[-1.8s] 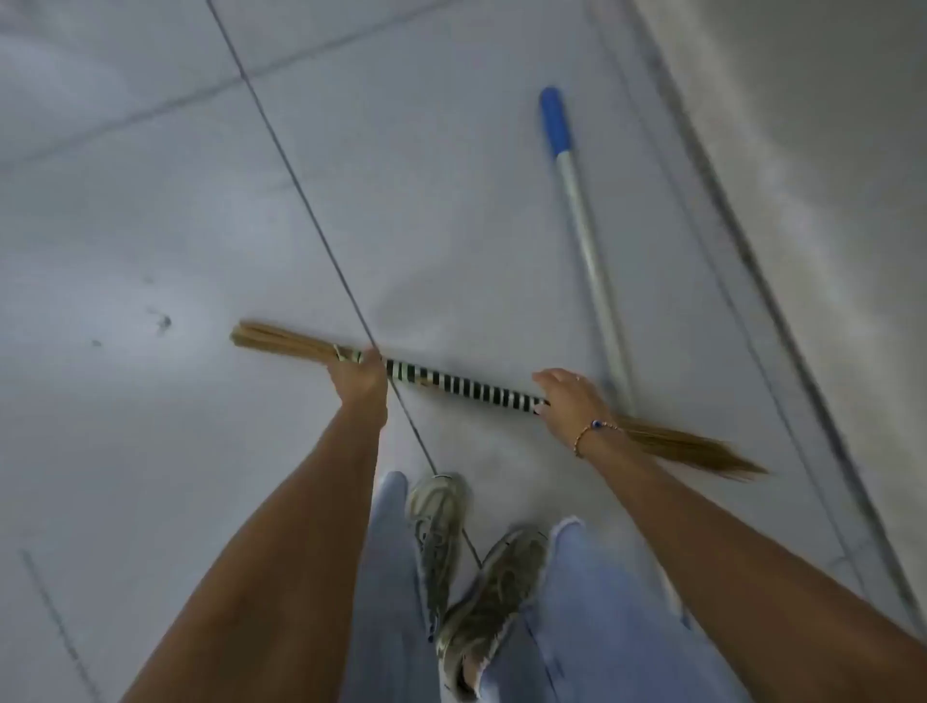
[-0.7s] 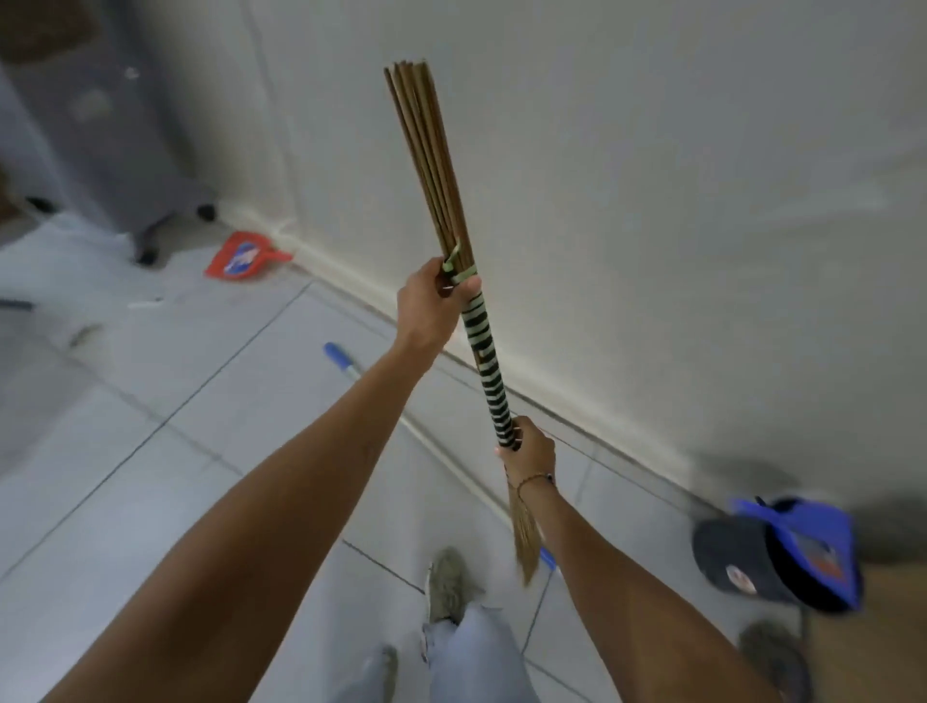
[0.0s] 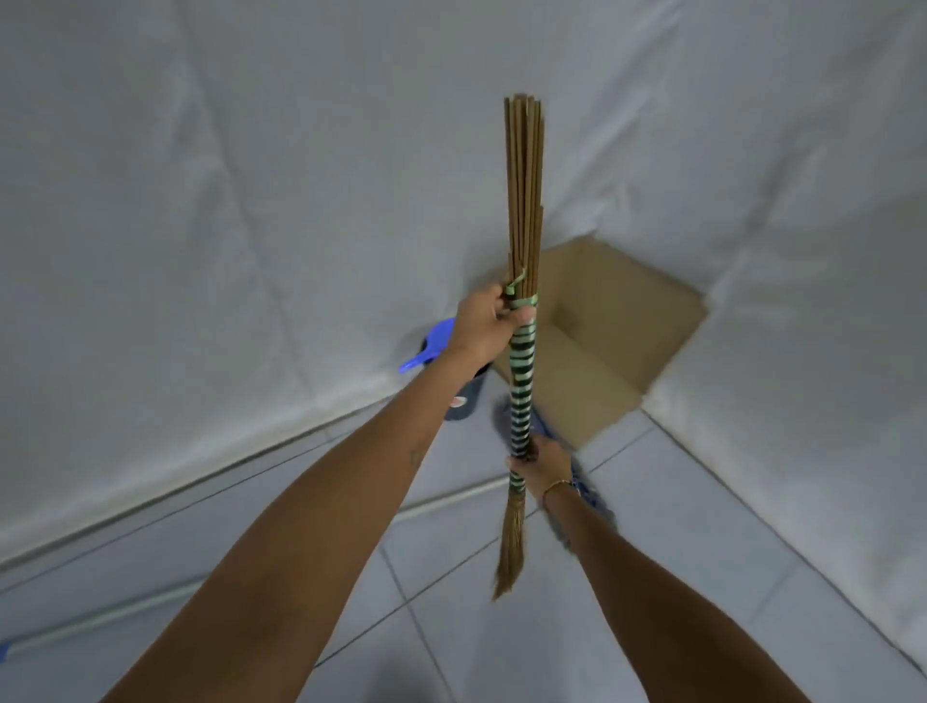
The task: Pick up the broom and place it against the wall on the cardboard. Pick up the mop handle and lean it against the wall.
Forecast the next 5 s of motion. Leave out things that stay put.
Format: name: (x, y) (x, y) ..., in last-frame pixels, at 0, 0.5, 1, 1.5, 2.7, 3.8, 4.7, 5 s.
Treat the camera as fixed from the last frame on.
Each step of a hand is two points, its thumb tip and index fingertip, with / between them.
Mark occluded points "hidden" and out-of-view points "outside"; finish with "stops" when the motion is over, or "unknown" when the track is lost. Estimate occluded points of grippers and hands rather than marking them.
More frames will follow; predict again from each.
stick broom with striped wrap: (521, 362) (702, 382) (690, 299) (657, 244) (581, 253) (577, 263) stops
left hand: (533, 316)/(523, 301) (741, 335)/(731, 324) (722, 250)/(712, 244) (686, 200)/(680, 195) (596, 235)/(590, 230) (667, 305)/(663, 312) (667, 500)/(659, 514) (573, 531)/(565, 535)
right hand: (506, 460)/(514, 459) (702, 452)/(704, 443) (679, 349)/(679, 348) (653, 277)/(653, 275) (582, 265)/(580, 267) (699, 312)/(694, 320) (720, 467)/(732, 474) (611, 487)/(605, 492)

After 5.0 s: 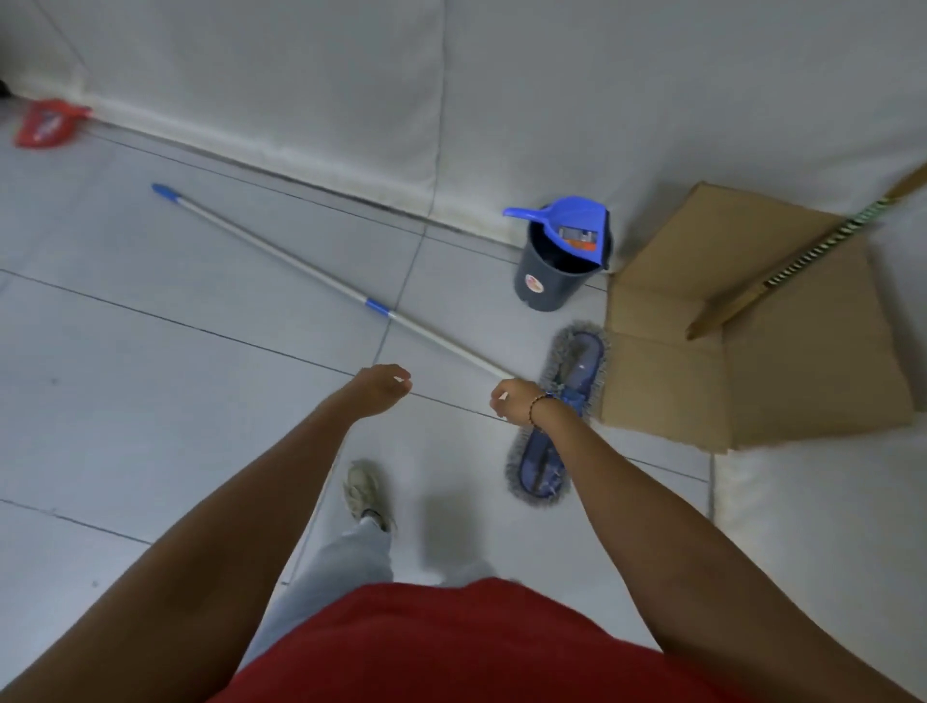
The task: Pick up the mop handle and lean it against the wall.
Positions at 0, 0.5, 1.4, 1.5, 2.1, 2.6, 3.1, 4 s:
blue flat mop with long handle: (378, 307) (378, 307) (378, 307) (378, 306) (397, 251) (437, 105) (507, 113) (780, 178)
left hand: (405, 384)/(406, 387) (264, 292)/(277, 295) (300, 234)/(301, 241) (312, 256)/(311, 265) (330, 169)/(330, 167) outside outside outside
right hand: (491, 402)/(490, 406) (373, 316)/(378, 320) (380, 274)/(384, 278) (384, 298)/(392, 294) (407, 260)/(407, 258) (440, 137)/(433, 127) (487, 144)/(495, 140) (737, 203)/(744, 211)

